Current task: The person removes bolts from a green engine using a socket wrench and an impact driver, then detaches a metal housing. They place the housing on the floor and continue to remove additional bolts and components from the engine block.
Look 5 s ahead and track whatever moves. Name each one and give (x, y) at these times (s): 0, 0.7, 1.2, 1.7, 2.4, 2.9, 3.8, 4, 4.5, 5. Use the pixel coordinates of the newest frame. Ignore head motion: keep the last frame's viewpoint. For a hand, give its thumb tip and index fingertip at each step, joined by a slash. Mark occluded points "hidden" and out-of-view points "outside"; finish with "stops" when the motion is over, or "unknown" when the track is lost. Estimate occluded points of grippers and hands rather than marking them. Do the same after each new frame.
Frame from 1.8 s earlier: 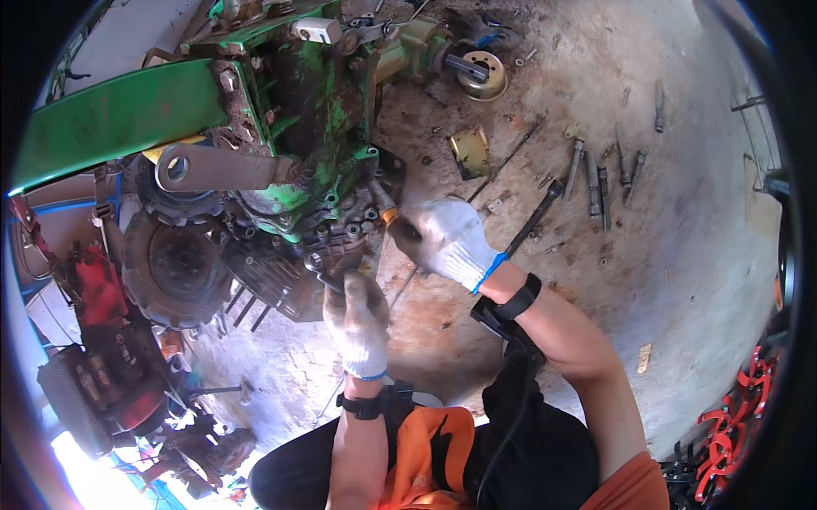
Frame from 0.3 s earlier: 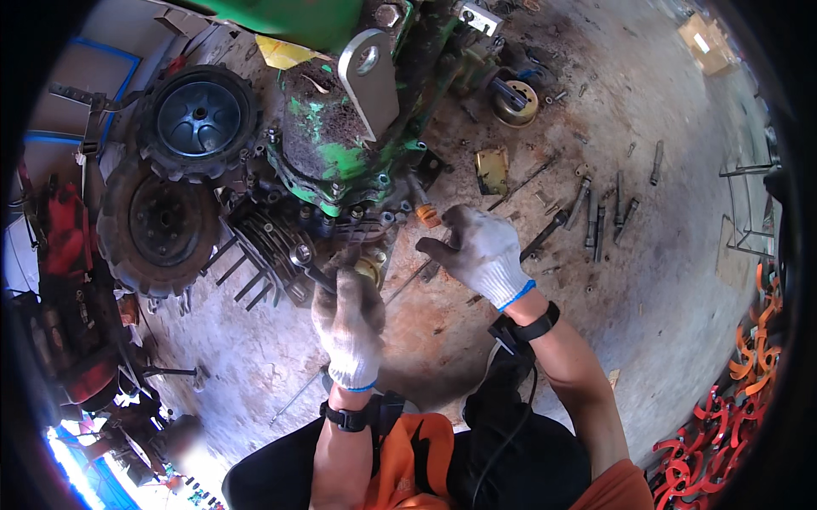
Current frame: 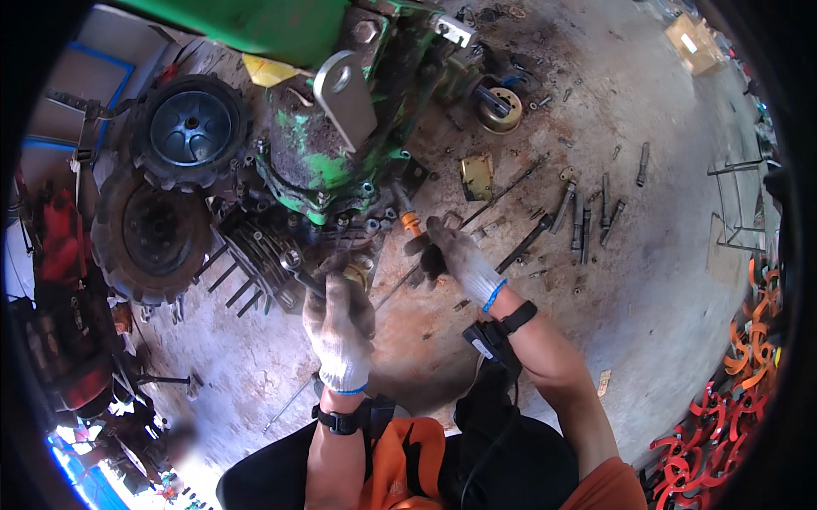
right hand: (425, 220)/(419, 246) (420, 241)/(438, 238) (414, 218)/(405, 250) (412, 231)/(423, 237) (415, 221)/(403, 241) (421, 232)/(424, 235) (403, 231)/(424, 232) (411, 225)/(418, 245) (413, 240)/(432, 236) (415, 234)/(431, 236)

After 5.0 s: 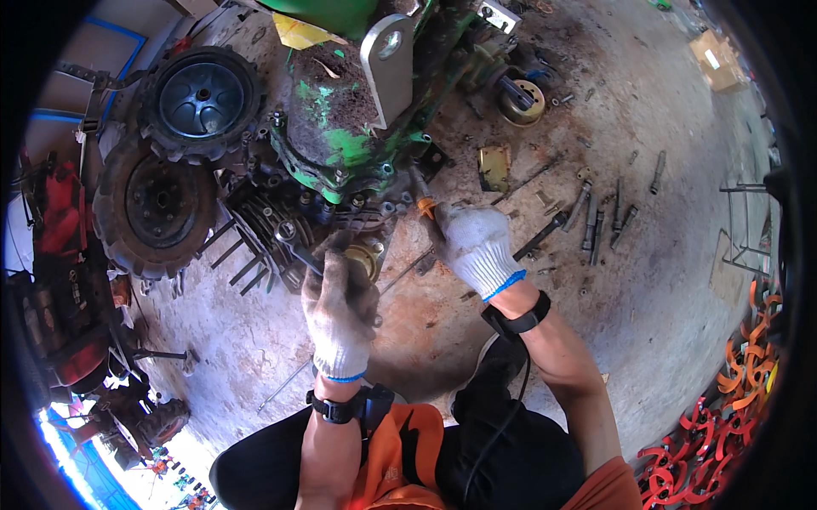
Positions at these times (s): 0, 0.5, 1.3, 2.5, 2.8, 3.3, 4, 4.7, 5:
smaller offset ring wrench: (313, 261) (315, 261) (318, 259) (341, 250) (335, 251) (333, 253) (322, 256) stops
left hand: (334, 254)/(343, 235) (335, 249)/(345, 231) (336, 249)/(348, 231) (363, 243)/(374, 227) (359, 244)/(370, 226) (354, 242)/(368, 226) (342, 245)/(355, 228) stops
right hand: (428, 221)/(444, 223) (429, 220)/(449, 221) (425, 227)/(444, 220) (426, 212)/(416, 230) (421, 221)/(434, 217) (425, 205)/(422, 241) (426, 220)/(437, 210) (423, 210)/(424, 227) (426, 216)/(445, 212)

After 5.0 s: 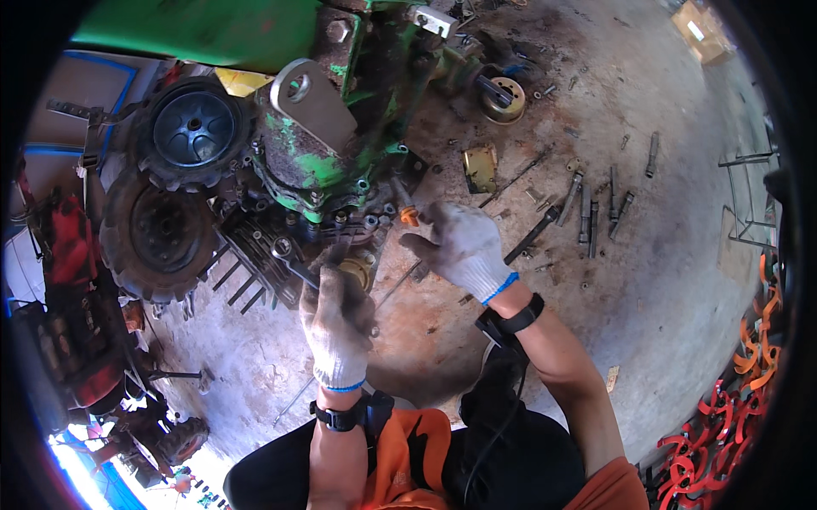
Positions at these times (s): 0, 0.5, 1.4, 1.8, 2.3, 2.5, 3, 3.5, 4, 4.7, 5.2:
smaller offset ring wrench: (310, 278) (310, 279) (305, 276) (311, 276) (329, 273) (328, 288) (326, 325) (325, 364) (341, 338) (349, 325) (336, 342)
left hand: (327, 266)/(338, 248) (325, 267)/(336, 249) (321, 267)/(335, 247) (328, 266)/(336, 249) (344, 265)/(358, 248) (409, 278)/(406, 246) (455, 388)/(426, 298) (328, 393)/(345, 355) (341, 326)/(369, 333) (354, 346)/(359, 334) (332, 375)/(335, 359)
right hand: (413, 225)/(432, 219) (411, 224)/(427, 217) (410, 227)/(427, 221) (408, 223)/(433, 227) (397, 249)/(386, 256) (414, 256)/(410, 260) (459, 250)/(456, 255) (453, 296)/(454, 290) (510, 249)/(515, 238) (372, 256)/(388, 240) (407, 262)/(412, 254)

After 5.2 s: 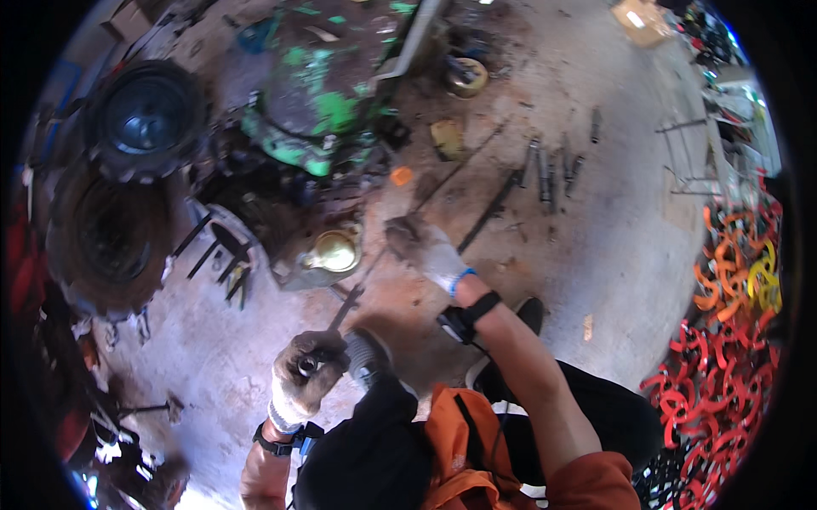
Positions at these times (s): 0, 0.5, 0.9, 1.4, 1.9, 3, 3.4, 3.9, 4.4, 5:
smaller offset ring wrench: (336, 321) (283, 307) (301, 316) (278, 360) (276, 304) (271, 309) stops
larger offset ring wrench: (206, 242) (206, 242) (206, 242) (206, 242) (206, 242) (273, 365) (269, 360) (258, 320) (321, 262) (327, 247)
left hand: (335, 361)/(336, 342) (277, 346)/(279, 333) (319, 366)/(309, 351) (319, 364)/(313, 333) (276, 303)/(270, 302) (263, 412)/(255, 380) (271, 402)/(255, 373) (290, 331)/(311, 327) (328, 293)/(348, 281) (319, 292)/(341, 283)
right hand: (387, 235)/(388, 228) (334, 258)/(322, 240) (327, 265)/(315, 254) (339, 335)/(321, 329) (394, 320)/(387, 297) (350, 232)/(340, 220) (344, 252)/(332, 237) (311, 164)/(292, 148) (237, 174)/(238, 119) (250, 151)/(251, 98)

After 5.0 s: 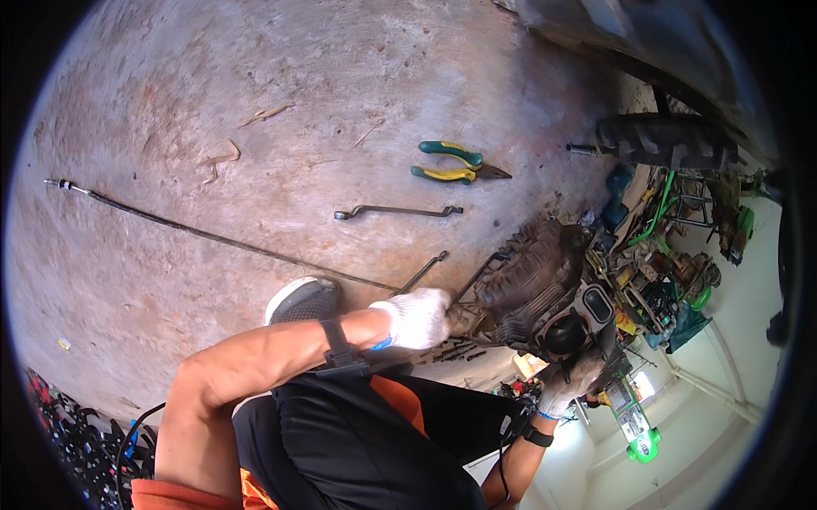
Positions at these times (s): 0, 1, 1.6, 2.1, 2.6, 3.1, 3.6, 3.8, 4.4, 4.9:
larger offset ring wrench: (471, 282) (468, 282) (479, 269) (456, 307) (455, 260) (462, 270) (480, 281) (478, 287) (466, 265) (470, 245)
left hand: (457, 314)/(449, 312) (436, 325)/(435, 307) (462, 309)/(459, 299) (468, 302)/(495, 286) (430, 292)/(432, 274) (442, 308)/(441, 293) (460, 324)/(459, 311) (469, 333)/(465, 297) (451, 298)/(445, 306) (466, 279)/(467, 272)
right hand: (593, 344)/(609, 321) (585, 345)/(609, 328) (586, 340)/(604, 324) (580, 327)/(597, 315) (575, 333)/(594, 317) (577, 334)/(607, 321) (568, 339)/(607, 325) (560, 334)/(608, 320) (578, 337)/(604, 322) (577, 323)/(605, 311)

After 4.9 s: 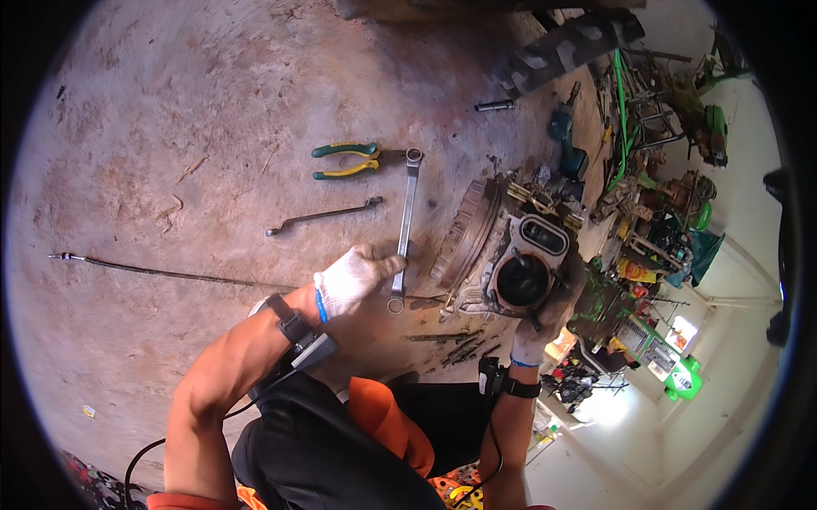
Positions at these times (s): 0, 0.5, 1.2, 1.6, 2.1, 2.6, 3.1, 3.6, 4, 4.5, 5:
larger offset ring wrench: (406, 231) (361, 175) (320, 107) (329, 114) (330, 132) (330, 132) (330, 132) (330, 132) (330, 132) (330, 132) (301, 111)
left hand: (408, 261)/(415, 258) (352, 208)/(356, 195) (282, 130)/(290, 118) (288, 143)/(295, 125) (330, 230)/(331, 208) (439, 252)/(440, 216) (505, 243)/(509, 215) (523, 217)/(509, 215) (523, 212)/(509, 209) (528, 211)/(516, 207) (253, 140)/(250, 120)
right hand: (543, 270)/(573, 248) (579, 302)/(588, 276) (512, 376)/(523, 371) (484, 351)/(487, 337) (433, 345)/(433, 321) (665, 388)/(698, 397) (691, 355)/(708, 352) (695, 356)/(709, 352) (699, 356)/(710, 349) (700, 360)/(712, 355) (704, 375)/(718, 368)

